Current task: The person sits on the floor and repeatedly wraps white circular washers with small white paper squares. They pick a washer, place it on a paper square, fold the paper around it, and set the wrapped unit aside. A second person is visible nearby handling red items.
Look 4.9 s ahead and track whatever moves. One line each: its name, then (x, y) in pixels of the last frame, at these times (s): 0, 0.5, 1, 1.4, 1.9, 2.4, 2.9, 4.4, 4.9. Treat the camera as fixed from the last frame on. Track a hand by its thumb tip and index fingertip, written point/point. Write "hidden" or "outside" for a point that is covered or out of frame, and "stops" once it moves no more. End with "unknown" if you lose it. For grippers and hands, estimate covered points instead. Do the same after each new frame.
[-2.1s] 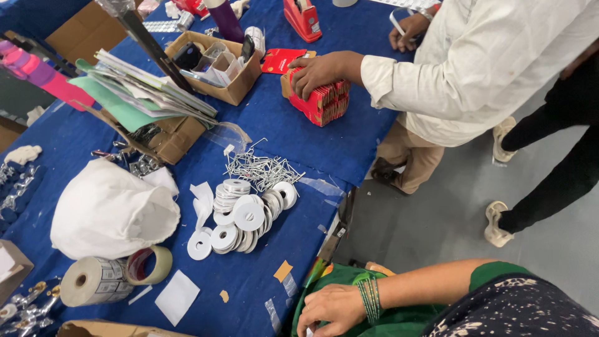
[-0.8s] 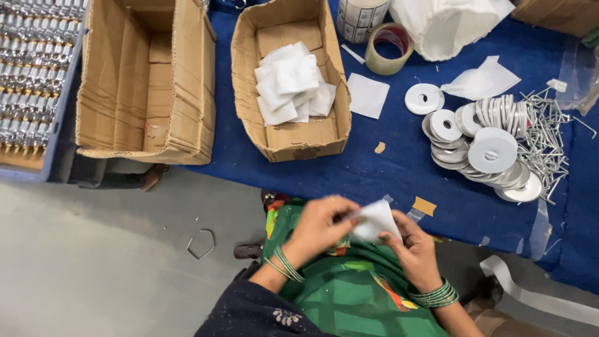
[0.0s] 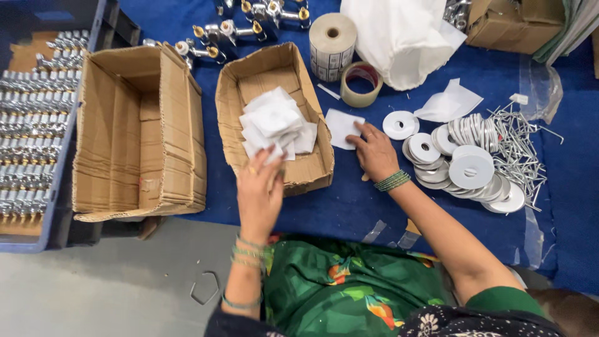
small white pouch: (343, 128) (380, 217) (399, 284) (397, 312) (401, 306) (396, 306) (393, 293) (393, 297) (376, 289)
white and chrome washer: (471, 168) (471, 168) (471, 168) (470, 175) (500, 201) (429, 267) (429, 265) (405, 270) (380, 269)
left hand: (279, 178)/(282, 158) (376, 238)/(351, 190) (388, 281)/(384, 266) (392, 300)/(395, 292) (390, 297)/(391, 292) (395, 295)/(384, 290) (387, 288)/(387, 277) (395, 296)/(388, 280) (360, 256)/(376, 264)
right hand: (358, 148)/(350, 137) (401, 211)/(394, 203) (397, 260)/(393, 251) (448, 195)/(467, 167) (520, 201)/(494, 191) (443, 261)/(433, 249) (444, 258)/(434, 248) (415, 264)/(409, 254) (398, 267)/(388, 248)

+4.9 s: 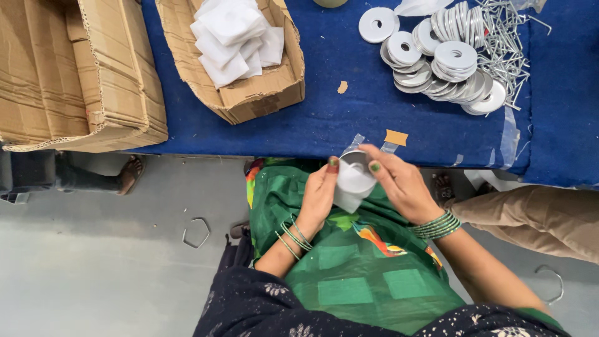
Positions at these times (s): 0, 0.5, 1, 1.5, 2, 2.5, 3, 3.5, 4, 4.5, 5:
small white pouch: (352, 187) (360, 187) (354, 175) (366, 167) (388, 177) (387, 180) (381, 175) (378, 172) (370, 175) (363, 213) (367, 216)
white and chrome washer: (356, 168) (365, 171) (356, 172) (376, 172) (396, 171) (391, 177) (383, 176) (378, 174) hidden hidden hidden
small metal hex key: hidden hidden hidden hidden hidden (553, 94) (390, 166) hidden hidden hidden hidden
left hand: (337, 162)/(353, 170) (349, 166)/(346, 165) (341, 153)/(340, 154) (365, 182)/(361, 167) (381, 187)/(375, 177) (379, 192)/(377, 181) (380, 192)/(377, 179) (377, 190)/(374, 178) (371, 183)/(367, 160) (356, 218)/(360, 209) (363, 217)/(362, 203)
right hand: (374, 166)/(365, 149) (383, 162)/(381, 152) (374, 175)/(376, 164) (387, 174)/(383, 164) (522, 87)/(529, 72) (560, 99)/(564, 90) (403, 166)/(397, 157) (407, 177)/(418, 166) (384, 183)/(393, 175) (376, 215)/(379, 198) (381, 219)/(381, 206)

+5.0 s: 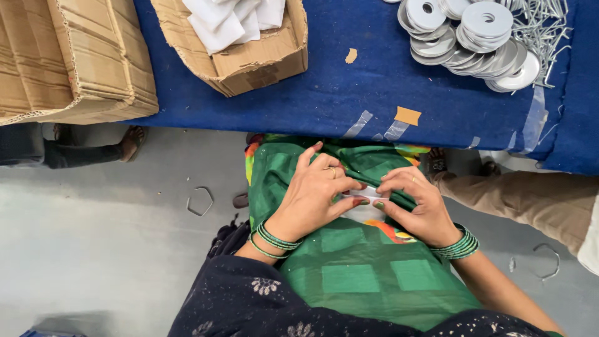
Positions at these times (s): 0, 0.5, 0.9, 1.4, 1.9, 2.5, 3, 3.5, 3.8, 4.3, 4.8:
small white pouch: (364, 202) (359, 201) outside outside stops
small white pouch: outside outside outside outside outside outside outside (425, 67) (406, 109) (440, 86) (448, 110)
small white pouch: hidden hidden hidden hidden hidden hidden hidden (393, 67) (377, 115) (363, 130) (361, 95)
left hand: (361, 203)/(360, 189) (351, 192)/(353, 181) (209, 3)/outside (250, 57)/(248, 36) (340, 122)/(347, 108) (335, 143)/(342, 132) (364, 146)/(372, 136) (376, 115)/(359, 63) (375, 109)/(378, 95) (357, 117)/(349, 87) (376, 67)/(357, 28)
right hand: (380, 205)/(380, 191) (384, 189)/(383, 177) (399, 154)/(396, 144) outside outside outside outside (457, 68)/(451, 55) (444, 102)/(437, 93) (447, 97)/(445, 81) (454, 111)/(452, 109)

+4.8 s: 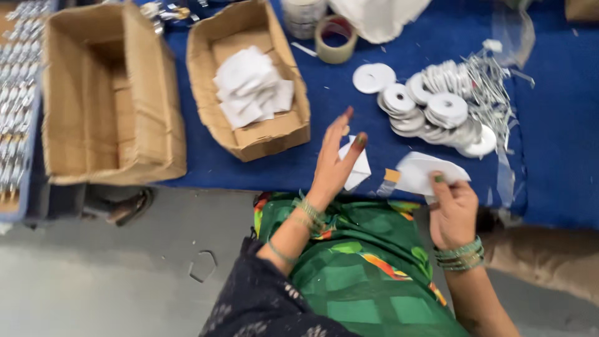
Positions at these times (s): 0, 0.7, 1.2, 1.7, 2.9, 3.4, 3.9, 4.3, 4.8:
small white pouch: (430, 174) (387, 199) (394, 200) (391, 215) (363, 192) (365, 187) (359, 195) (360, 219) (345, 190)
left hand: (365, 141)/(348, 113) (362, 201)/(353, 193) (352, 202)/(355, 194) (361, 216)/(362, 189) (350, 207)/(343, 172) (358, 212)/(344, 174) (357, 197)/(343, 172) (361, 199)/(358, 192) (350, 199)/(353, 185)
right hand: (435, 175)/(433, 173) (396, 192)/(396, 200) (411, 194)/(407, 200) (413, 197)/(400, 209) (381, 208)/(384, 200) (391, 199)/(387, 195) (392, 210)/(392, 207) (384, 215)/(383, 199) (372, 206)/(372, 195)

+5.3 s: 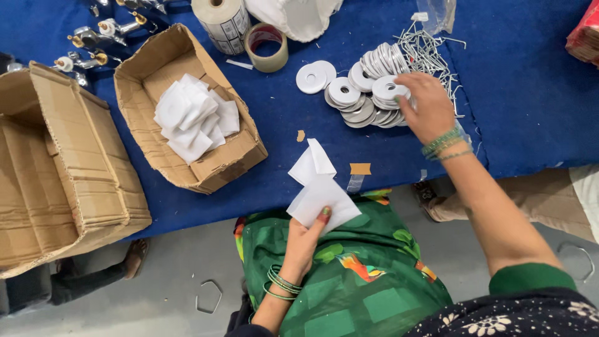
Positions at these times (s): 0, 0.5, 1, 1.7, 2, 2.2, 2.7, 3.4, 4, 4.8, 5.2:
small white pouch: (323, 203) (332, 201) (351, 206) (349, 216) (343, 210) (343, 209) (341, 206) (352, 216) (353, 207) (352, 228) (350, 226)
white and chrome washer: (390, 89) (427, 74) (359, 174) (345, 208) (342, 207) (343, 207) (340, 206) (347, 215) (351, 209) hidden hidden
small metal hex key: hidden hidden hidden hidden hidden hidden hidden (450, 97) (430, 120) hidden hidden
left hand: (326, 212)/(326, 199) (331, 209)/(334, 203) (354, 215)/(349, 209) (342, 207)/(349, 199) (327, 199)/(338, 190) (331, 202)/(331, 183) (345, 219)/(341, 203) (353, 227)/(344, 218) (355, 225)/(353, 213) (358, 236)/(354, 223) (352, 238)/(348, 225)
right hand: (400, 100)/(400, 81) (439, 75)/(444, 56) (380, 164)/(374, 150) (352, 201)/(344, 187) (357, 201)/(361, 187) (358, 200)/(367, 188) (360, 211)/(364, 200) (450, 104)/(453, 96) (439, 125)/(430, 116) (365, 214)/(347, 199) (373, 224)/(355, 211)

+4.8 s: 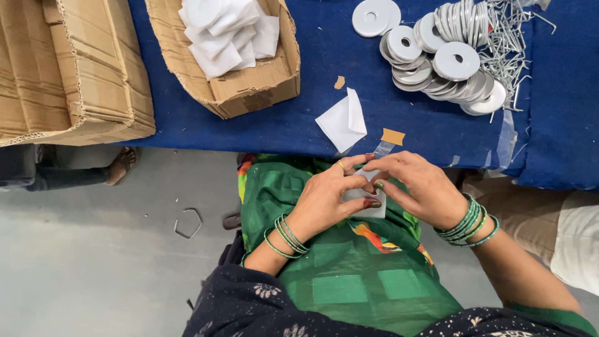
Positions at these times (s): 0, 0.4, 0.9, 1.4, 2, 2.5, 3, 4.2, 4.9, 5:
small white pouch: (368, 196) (366, 193) (368, 178) (358, 183) (353, 190) (349, 208) (348, 207) (228, 46) (225, 4) (225, 4)
small white pouch: (343, 122) (343, 122) (343, 122) (343, 122) (343, 122) (343, 122) (343, 122) (343, 122) (356, 128) (359, 124)
left hand: (371, 205)/(370, 191) (365, 206)/(364, 192) (369, 193)/(363, 185) (356, 193)/(352, 166) (341, 208)/(343, 201) (338, 215)/(342, 196) (343, 215)/(343, 196) (206, 78)/(201, 68) (297, 124)/(290, 94) (334, 151)/(312, 112)
right hand: (385, 186)/(373, 165) (390, 197)/(377, 180) (385, 196)/(403, 180) (372, 191)/(380, 181) (362, 207)/(375, 183) (367, 212)/(366, 195) (365, 212)/(366, 201) (386, 174)/(384, 167) (369, 116)/(376, 93) (377, 118)/(386, 96)

